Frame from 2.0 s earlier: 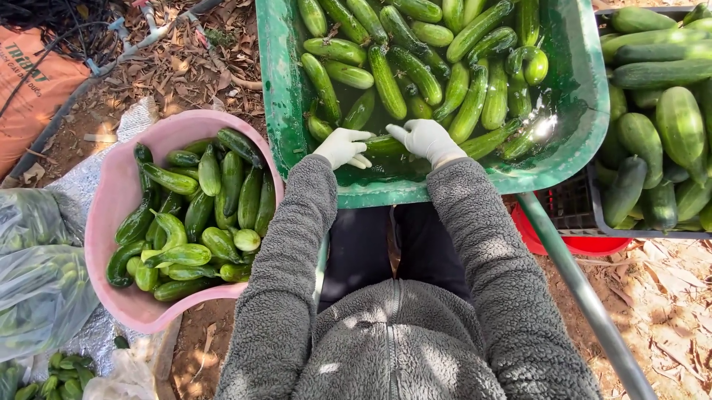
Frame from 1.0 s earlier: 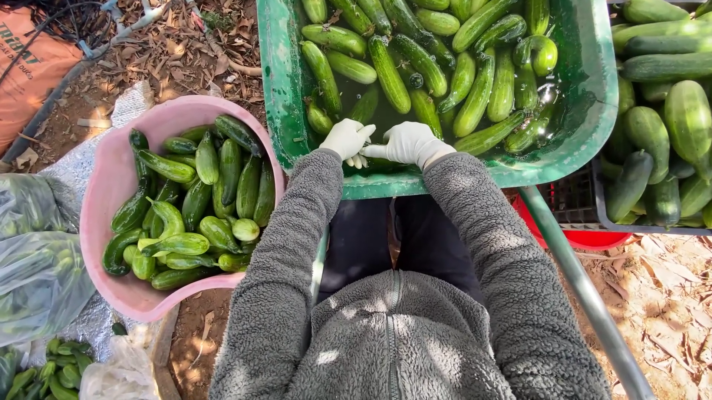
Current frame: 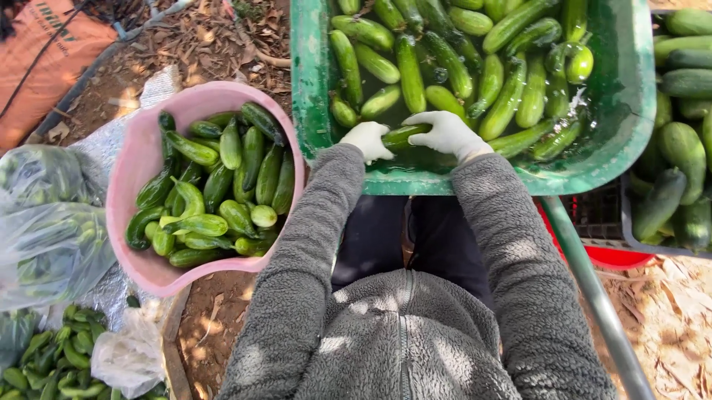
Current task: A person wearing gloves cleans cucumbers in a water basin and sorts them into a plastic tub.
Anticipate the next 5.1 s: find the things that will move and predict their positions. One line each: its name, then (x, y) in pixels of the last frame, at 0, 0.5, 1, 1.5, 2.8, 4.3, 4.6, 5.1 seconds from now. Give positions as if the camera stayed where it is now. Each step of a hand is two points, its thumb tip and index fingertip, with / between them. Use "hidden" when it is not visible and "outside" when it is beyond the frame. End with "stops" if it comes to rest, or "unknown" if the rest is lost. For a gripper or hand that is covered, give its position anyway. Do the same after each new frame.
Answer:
medium green cucumber: (404, 137) (406, 130) (397, 118) (208, 86) (215, 105) (208, 103) stops
light green cucumber: (445, 102) (445, 102) (445, 102) (445, 102) (447, 100) (403, 116) (403, 124) (408, 114)
left hand: (392, 160)/(390, 141) (388, 143)/(392, 114) (382, 133)/(383, 104) (207, 107)/(187, 83) (208, 121)/(194, 109) (398, 115)/(392, 107) (396, 140)/(396, 112) (394, 129)/(395, 100)
right hand: (406, 139)/(404, 120) (409, 114)/(423, 120) (408, 99)/(409, 106) (408, 99)/(411, 104) (444, 126)/(450, 111) (409, 124)/(416, 124) (417, 115)/(419, 134) (425, 125)/(430, 107)

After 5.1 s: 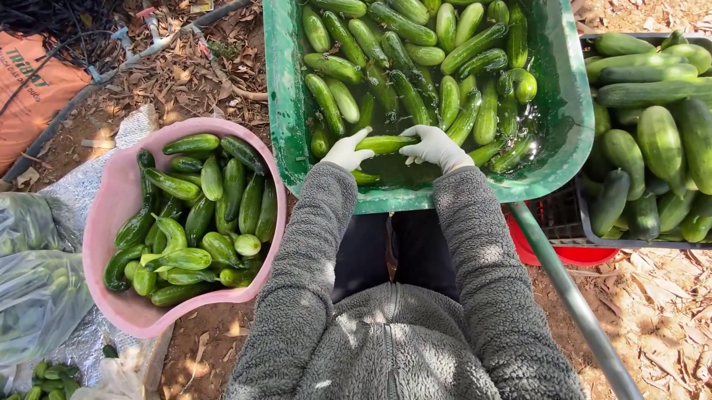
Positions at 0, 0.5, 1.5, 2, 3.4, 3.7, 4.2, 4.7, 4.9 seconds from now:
light green cucumber: (385, 144) (384, 150) (384, 154) (385, 147) (153, 163) (167, 188) (165, 196) (164, 205) (164, 205)
striped green cucumber: (363, 178) (363, 178) (363, 178) (363, 178) (363, 178) (363, 178) (346, 170) (365, 170) (370, 165)
left hand: (373, 157)/(371, 130) (378, 167)/(372, 142) (370, 166)/(373, 144) (374, 166)/(372, 139) (176, 169)/(163, 176) (175, 179)/(168, 196) (171, 184)/(170, 198) (179, 175)/(155, 198) (244, 136)/(210, 119)
right hand: (401, 151)/(404, 134) (400, 136)/(400, 150) (402, 144)/(401, 146) (411, 141)/(402, 136) (391, 130)/(390, 132) (383, 147)/(384, 149) (359, 175)/(363, 162) (382, 178)/(384, 162) (388, 175)/(387, 157)

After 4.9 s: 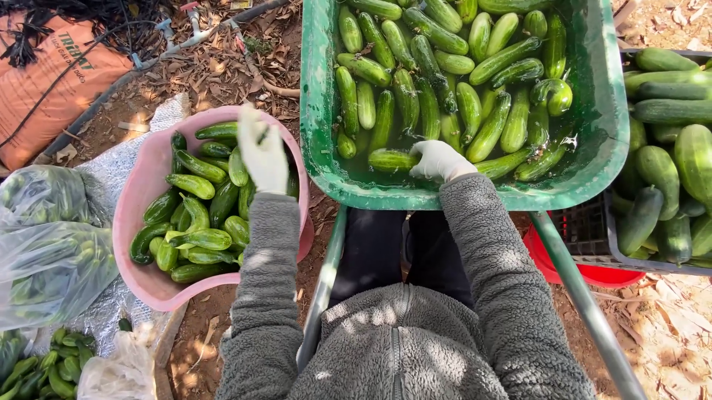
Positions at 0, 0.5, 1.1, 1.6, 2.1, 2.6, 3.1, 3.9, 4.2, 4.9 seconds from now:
striped green cucumber: (394, 161) (407, 161) (403, 164) (404, 158) (405, 150) (408, 157) (400, 156) (404, 156) (405, 155) (374, 122)
left hand: (274, 123)/(244, 104) (405, 186)/(404, 153) (401, 151)/(400, 149) (392, 186)/(391, 152) (382, 167)/(389, 144) (407, 171)/(393, 156) (393, 177)/(390, 147) (393, 177)/(397, 146) (408, 170)/(397, 152) (372, 136)/(355, 111)
right hand: (410, 175)/(410, 157) (419, 167)/(410, 149) (422, 141)/(429, 151) (426, 139)/(422, 146) (435, 140)/(426, 136) (424, 140)/(424, 155) (410, 152)/(414, 153) (419, 166)/(416, 147) (411, 166)/(414, 150) (426, 116)/(423, 118)

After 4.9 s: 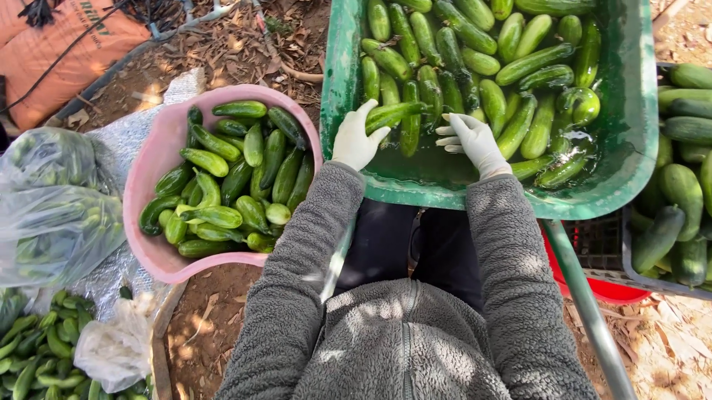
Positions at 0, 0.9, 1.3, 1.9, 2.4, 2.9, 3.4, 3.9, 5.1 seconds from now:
striped green cucumber: (394, 113) (239, 164) (245, 165) (250, 176) stops
short light green cucumber: (364, 140) (364, 140) (364, 140) hidden hidden (401, 140) (421, 145) (421, 135) (419, 144)
left hand: (389, 128)/(375, 100) (239, 166)/(202, 167) (261, 168)/(234, 163) (376, 144)/(372, 135) (380, 148)/(376, 141) (399, 131)/(415, 130) (416, 140)/(411, 129) (430, 144)/(425, 124) (421, 141)/(422, 134)
right hand: (447, 112)/(443, 114) (441, 116)/(440, 118) (439, 120)/(439, 120) (438, 125)/(440, 125) (436, 126)/(439, 126) (425, 134)/(427, 119) (434, 144)/(437, 145) (435, 143)/(431, 142) (433, 158)/(430, 148)

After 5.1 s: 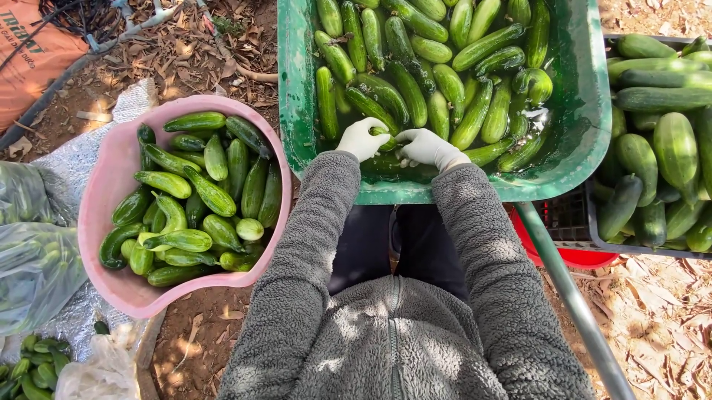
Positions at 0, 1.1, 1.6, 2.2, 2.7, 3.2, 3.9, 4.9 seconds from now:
short light green cucumber: (385, 139) (374, 130) (382, 139) (391, 140) (389, 133) (386, 135) (391, 145) (329, 104)
left hand: (385, 135)/(386, 129) (380, 138)/(380, 123) (379, 146)/(383, 131) (379, 144)/(381, 135) (393, 140)/(382, 124) (387, 146)/(392, 122) (379, 146)/(380, 135) (341, 109)/(325, 84)
right hand: (400, 152)/(396, 141) (405, 142)/(398, 134) (391, 146)/(396, 141) (410, 142)/(410, 139) (403, 136)/(400, 132) (392, 132)/(396, 130) (407, 145)/(416, 153) (392, 145)/(393, 138)

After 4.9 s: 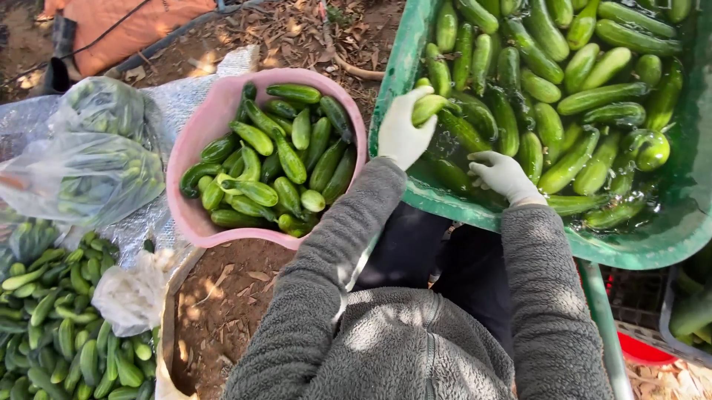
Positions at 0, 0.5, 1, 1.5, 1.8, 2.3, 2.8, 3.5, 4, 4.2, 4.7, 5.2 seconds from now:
short light green cucumber: (428, 107) (225, 146) (229, 149) (234, 152) stops
dark green cucumber: (447, 174) (447, 174) (449, 161) (457, 153) (458, 156) (460, 159) (463, 162) (461, 160) (468, 156) (461, 161) (469, 169) (470, 162)
left hand: (436, 116)/(430, 88) (233, 150)/(213, 144) (275, 126)/(254, 104) (449, 150)/(455, 132) (447, 141)/(447, 143) (444, 159)/(450, 149) (448, 158)/(455, 150) (447, 165)/(455, 152) (447, 167)/(444, 158) (439, 166)/(442, 153) (445, 177)/(448, 165) (442, 174)/(448, 160)
right hand: (470, 164)/(472, 158) (468, 165)/(470, 160) (445, 176)/(459, 157) (469, 163)/(473, 154) (459, 162)/(468, 160) (461, 168)/(470, 165) (462, 174)/(476, 162) (459, 182)/(471, 158) (468, 159)/(482, 152) (483, 152)/(481, 153) (495, 152)/(495, 162) (498, 147)/(496, 153)

